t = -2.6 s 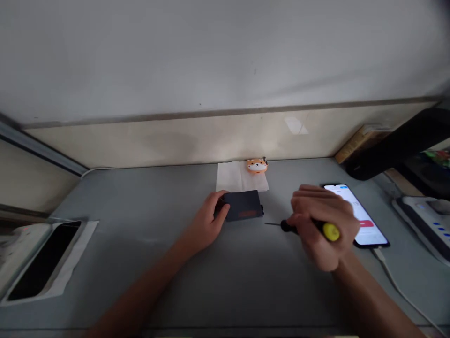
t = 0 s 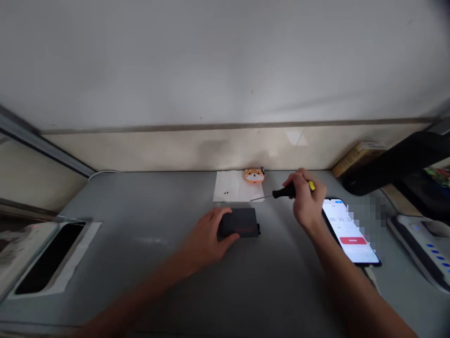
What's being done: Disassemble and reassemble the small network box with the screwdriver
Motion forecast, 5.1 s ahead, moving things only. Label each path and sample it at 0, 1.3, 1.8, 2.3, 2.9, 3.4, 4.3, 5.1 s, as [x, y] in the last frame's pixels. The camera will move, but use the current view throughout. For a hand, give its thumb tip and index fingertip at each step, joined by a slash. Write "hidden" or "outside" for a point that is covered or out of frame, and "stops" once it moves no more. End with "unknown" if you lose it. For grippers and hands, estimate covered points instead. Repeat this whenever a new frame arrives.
black and yellow screwdriver: [285, 192] [278, 204] [273, 219] [272, 217] [285, 206] [291, 197] [284, 205] [282, 222]
black network box base with circuit board: [238, 223] [235, 231] [235, 231] [236, 231] [235, 232] [234, 231] [236, 239] [242, 227]
dark network box lid with red lettering: [239, 222] [235, 229] [236, 230] [237, 229] [238, 232] [234, 229] [236, 237] [243, 225]
left hand: [232, 234]/[232, 215] [229, 207]/[240, 211] [234, 230]/[243, 225] [243, 232]/[250, 230] [255, 229]/[251, 233] [226, 185]/[226, 187] [237, 243]/[241, 217] [241, 244]/[240, 215]
right hand: [294, 179]/[287, 193] [285, 188]/[280, 203] [272, 199]/[272, 216] [273, 196]/[273, 212] [291, 185]/[290, 197] [300, 182]/[299, 189] [294, 185]/[290, 198] [281, 205]/[284, 225]

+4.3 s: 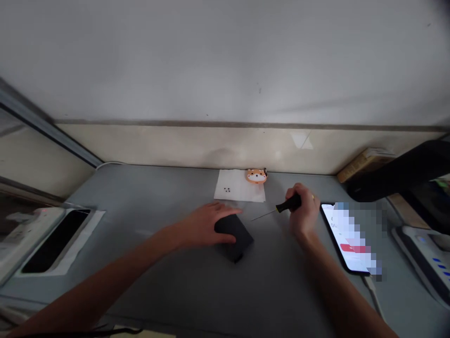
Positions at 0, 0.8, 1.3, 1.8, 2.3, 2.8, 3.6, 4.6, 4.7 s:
black and yellow screwdriver: [285, 206] [282, 222] [260, 223] [279, 216] [287, 211] [281, 213] [279, 216] [269, 204] [267, 201]
black network box base with circuit board: [234, 237] [241, 225] [240, 220] [234, 219] [238, 220] stops
dark network box lid with red lettering: [234, 235] [242, 223] [241, 218] [266, 220] [272, 225] stops
left hand: [235, 240]/[240, 215] [239, 242]/[240, 213] [240, 239]/[243, 203] [234, 232]/[236, 203] [236, 232]/[240, 205] [250, 234]/[250, 213] [247, 232]/[246, 215] [249, 230]/[249, 218] [249, 230]/[247, 222]
right hand: [296, 186]/[291, 199] [282, 205]/[284, 225] [257, 211]/[255, 227] [283, 196]/[279, 216] [294, 195]/[288, 212] [284, 198]/[284, 216] [281, 203]/[281, 222] [269, 198]/[271, 197] [275, 194]/[263, 195]

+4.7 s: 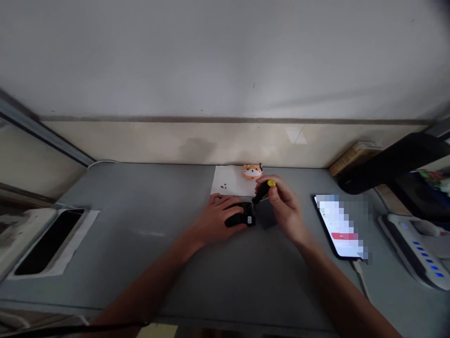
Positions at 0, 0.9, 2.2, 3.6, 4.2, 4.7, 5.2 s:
left hand: [245, 223]/[243, 216] [241, 222]/[242, 213] [240, 221]/[242, 210] [244, 223]/[247, 205] stops
right hand: [269, 186]/[258, 188] [282, 172]/[264, 186] [279, 178]/[265, 197] stops

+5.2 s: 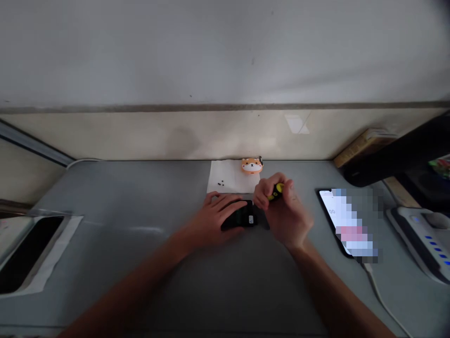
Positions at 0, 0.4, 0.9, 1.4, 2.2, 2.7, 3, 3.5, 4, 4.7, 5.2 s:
left hand: [244, 225]/[247, 206] [244, 225]/[247, 205] [247, 225]/[250, 205] [247, 223]/[249, 207] [245, 222]/[245, 212] [234, 225]/[233, 196] [222, 224]/[223, 200] [223, 224]/[224, 201] stops

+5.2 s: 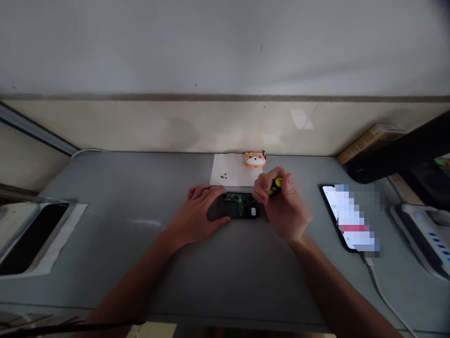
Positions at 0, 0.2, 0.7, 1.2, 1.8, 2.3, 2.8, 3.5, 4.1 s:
black and yellow screwdriver: [271, 188] [272, 188] [277, 183] [278, 179] [251, 186] [237, 170] [235, 166] [236, 165] [239, 166]
black network box base with circuit board: [240, 206] [239, 206] [240, 203] [241, 198] [231, 200] [232, 200] [234, 197] [236, 200] [236, 201]
tiny dark screw: hidden hidden [238, 205] [240, 191] [241, 175] stops
left hand: [228, 216]/[228, 194] [227, 217]/[227, 194] [234, 205]/[237, 209] [245, 176]/[243, 179] [223, 191]/[225, 195] [224, 195]/[227, 195] stops
right hand: [287, 172]/[270, 194] [291, 170]/[274, 192] [306, 156]/[293, 178] [296, 165]/[286, 183] [264, 173]/[257, 193] [245, 143]/[245, 160] [241, 143]/[239, 157] [245, 138]/[239, 154] [251, 135]/[241, 163]

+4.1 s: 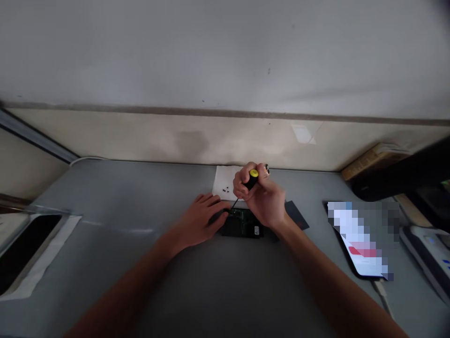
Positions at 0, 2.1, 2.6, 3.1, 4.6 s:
black and yellow screwdriver: [246, 187] [184, 327] [203, 308] [272, 241] [247, 192]
right hand: [259, 156]/[248, 182] outside outside [230, 260]/[245, 269] [248, 161]/[250, 192]

